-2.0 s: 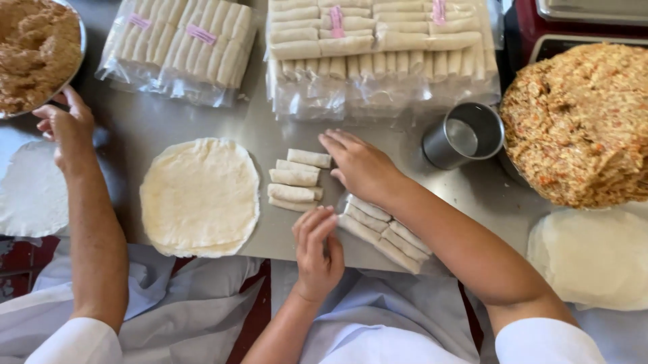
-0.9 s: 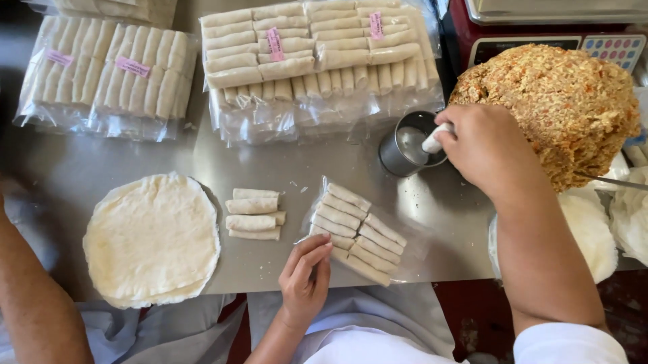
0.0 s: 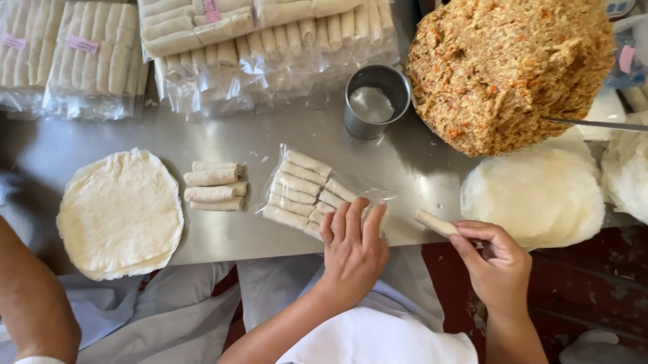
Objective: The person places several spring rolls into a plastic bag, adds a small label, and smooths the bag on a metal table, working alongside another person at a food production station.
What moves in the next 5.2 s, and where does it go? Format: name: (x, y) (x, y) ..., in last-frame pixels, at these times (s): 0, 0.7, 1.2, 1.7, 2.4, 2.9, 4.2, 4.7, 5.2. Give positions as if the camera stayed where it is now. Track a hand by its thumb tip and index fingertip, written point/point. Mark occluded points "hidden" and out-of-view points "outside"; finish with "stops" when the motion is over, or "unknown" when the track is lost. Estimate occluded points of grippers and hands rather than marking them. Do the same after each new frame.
clear plastic bag of spring rolls: (319, 198) (325, 192) (316, 187) (330, 198) (472, 3) outside hidden hidden (412, 135)
spring roll: (436, 223) (370, 201) (363, 194) (356, 187) hidden hidden hidden hidden hidden
left hand: (366, 232)/(380, 208) (348, 234)/(284, 188) (375, 213)/(368, 156) (308, 183)/(309, 157) (256, 169)/(268, 160) outside outside outside (287, 109)/(320, 83)
right hand: (453, 237)/(461, 233) (387, 203)/(381, 202) (391, 215)/(393, 215) (394, 236)/(399, 194) unknown

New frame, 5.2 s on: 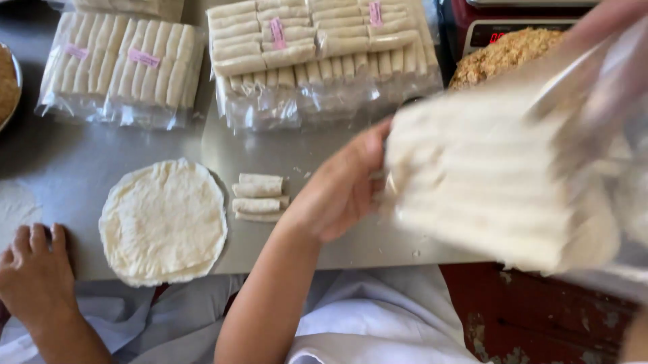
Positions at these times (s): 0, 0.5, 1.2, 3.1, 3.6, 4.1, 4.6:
clear plastic bag of spring rolls: (491, 180) (370, 226) (376, 228) (376, 228) (372, 220) (379, 220) (385, 216)
left hand: (385, 151)/(394, 124) (329, 219)/(325, 192) (450, 39)/(451, 44) (326, 187)/(328, 151) (311, 214)/(326, 206) (312, 224)/(331, 211) (313, 229)/(322, 210)
right hand: (627, 88)/(528, 97) (455, 245)/(440, 230) outside unknown

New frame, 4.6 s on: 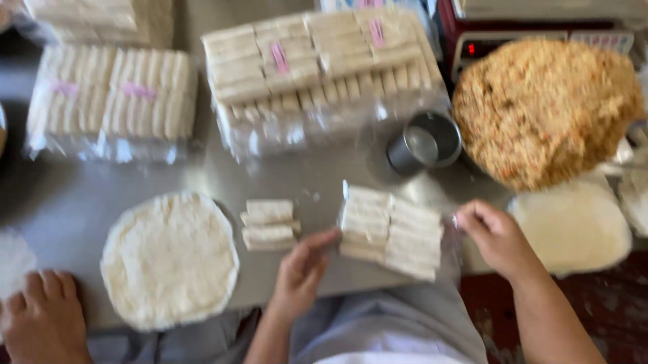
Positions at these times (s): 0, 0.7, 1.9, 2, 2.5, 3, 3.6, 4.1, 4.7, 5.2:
clear plastic bag of spring rolls: (392, 234) (393, 231) (387, 236) (391, 234) (386, 235) (379, 231) stops
small pink label: hidden hidden hidden hidden (600, 98) outside (538, 204) (537, 198) (505, 255) (501, 236)
metal bowl heaped with filling: (547, 113) (547, 113) (547, 113) (547, 113) (547, 113) (547, 113) (536, 113) (538, 109) (566, 125) (566, 125)
left hand: (323, 256)/(330, 236) (344, 252)/(345, 227) (362, 237)/(352, 218) (361, 241)/(355, 225) (355, 242)/(353, 228) (379, 253)/(382, 241) (482, 197)/(466, 161) (484, 195)/(468, 157) (497, 259)/(488, 208) (472, 282)/(462, 245)
right hand: (462, 220)/(460, 225) (477, 248)/(461, 225) (518, 274)/(500, 264) (622, 235)/(619, 226) (593, 107)/(596, 116) outside (554, 205)/(568, 168) (550, 201)/(566, 165) (517, 254)/(533, 213) (497, 242)/(502, 245)

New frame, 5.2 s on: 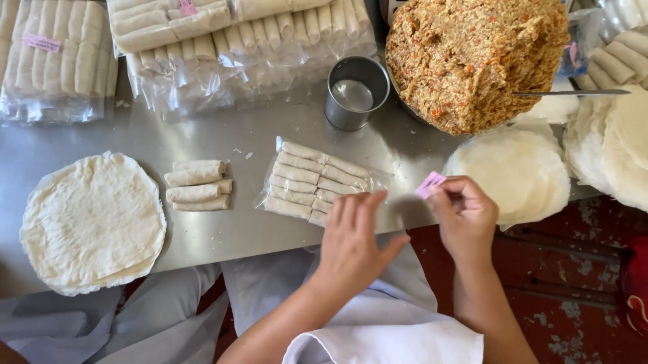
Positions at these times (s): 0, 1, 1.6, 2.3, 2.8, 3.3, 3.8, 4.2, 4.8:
clear plastic bag of spring rolls: (319, 186) (318, 186) (321, 185) (321, 185) (321, 185) (321, 185) (322, 181) (323, 185) (331, 203)
small pink label: (429, 185) (357, 203) (396, 211) (374, 198) (372, 203) (425, 188) (365, 196) (351, 197) (331, 198)
left hand: (397, 231)/(383, 191) (309, 211)/(307, 189) (381, 216)/(359, 176) (360, 197)/(364, 191) (357, 201)/(356, 197) (391, 219)/(391, 199) (381, 216)/(390, 198) (347, 212)/(344, 178) (272, 230)/(274, 212)
right hand: (425, 191)/(430, 194) (373, 210)/(365, 203) (389, 219)/(392, 215) (609, 107)/(603, 118) (627, 82)/(628, 75) (421, 188)/(422, 181) (376, 209)/(375, 214) (394, 243)/(371, 217) (365, 246)/(368, 270)

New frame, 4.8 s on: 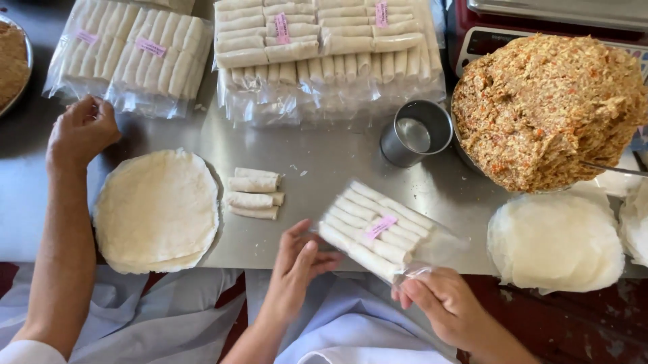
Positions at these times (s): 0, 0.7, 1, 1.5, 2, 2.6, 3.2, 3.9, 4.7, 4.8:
clear plastic bag of spring rolls: (378, 231) outside (361, 16) (361, 16) (361, 16) hidden hidden hidden hidden hidden
small pink label: (381, 226) outside outside outside outside hidden hidden hidden hidden hidden
thin spring roll wrapper: hidden hidden hidden hidden (547, 231) (461, 276) (408, 215) (400, 235) (416, 233) (417, 234)
left hand: (314, 245)/(317, 228) (313, 3)/outside (295, 31)/(285, 47) (363, 227)/(350, 242) (354, 226)/(367, 224) (445, 280)/(460, 257) (370, 238)/(376, 239) (456, 147)/(432, 145) (415, 248)/(403, 198) (404, 243)/(396, 205)
right hand: (410, 281)/(408, 305) outside/(447, 16) (413, 16)/(427, 26) (409, 288)/(421, 293) (612, 250)/(618, 250) (490, 279)/(497, 236) (429, 255)/(423, 251) (436, 267)/(417, 258) outside outside/(639, 183)

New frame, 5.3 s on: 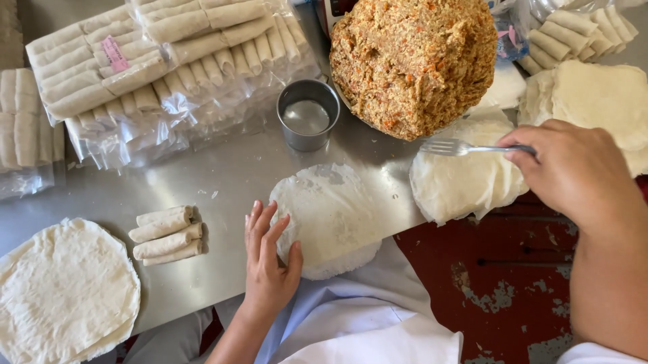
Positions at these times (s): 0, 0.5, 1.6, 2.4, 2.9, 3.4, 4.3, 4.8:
thin spring roll wrapper: (329, 219) (329, 219) (317, 219) (316, 205) (313, 199) (312, 199) (310, 194) (307, 186)
metal fork: (480, 149) (470, 125) (355, 217) (494, 90) stops
left hand: (292, 241)/(290, 220) (287, 245)/(293, 231) (293, 270)/(284, 243) (296, 237)/(292, 238) (297, 238)/(296, 210) (318, 241)/(323, 210) (308, 230)/(314, 225) (309, 208)/(303, 199)
right hand: (511, 154)/(502, 144) (494, 133)/(487, 122) (383, 213)/(379, 213) (362, 259)/(346, 218) (333, 228)/(323, 210) (358, 214)/(346, 203) (326, 215)/(314, 207) (313, 207)/(310, 199)

